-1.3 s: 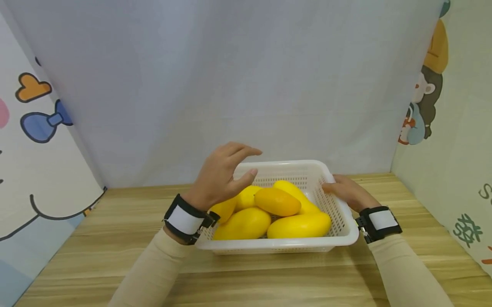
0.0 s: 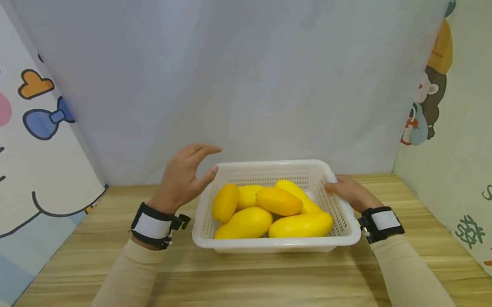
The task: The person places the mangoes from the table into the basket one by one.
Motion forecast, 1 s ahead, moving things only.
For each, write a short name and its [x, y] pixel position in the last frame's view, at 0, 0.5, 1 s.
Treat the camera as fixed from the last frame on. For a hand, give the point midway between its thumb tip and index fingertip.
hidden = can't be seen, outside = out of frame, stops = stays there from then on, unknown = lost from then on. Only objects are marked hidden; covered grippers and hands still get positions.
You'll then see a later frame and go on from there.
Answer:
left hand: [218, 159] [207, 163] [200, 166]

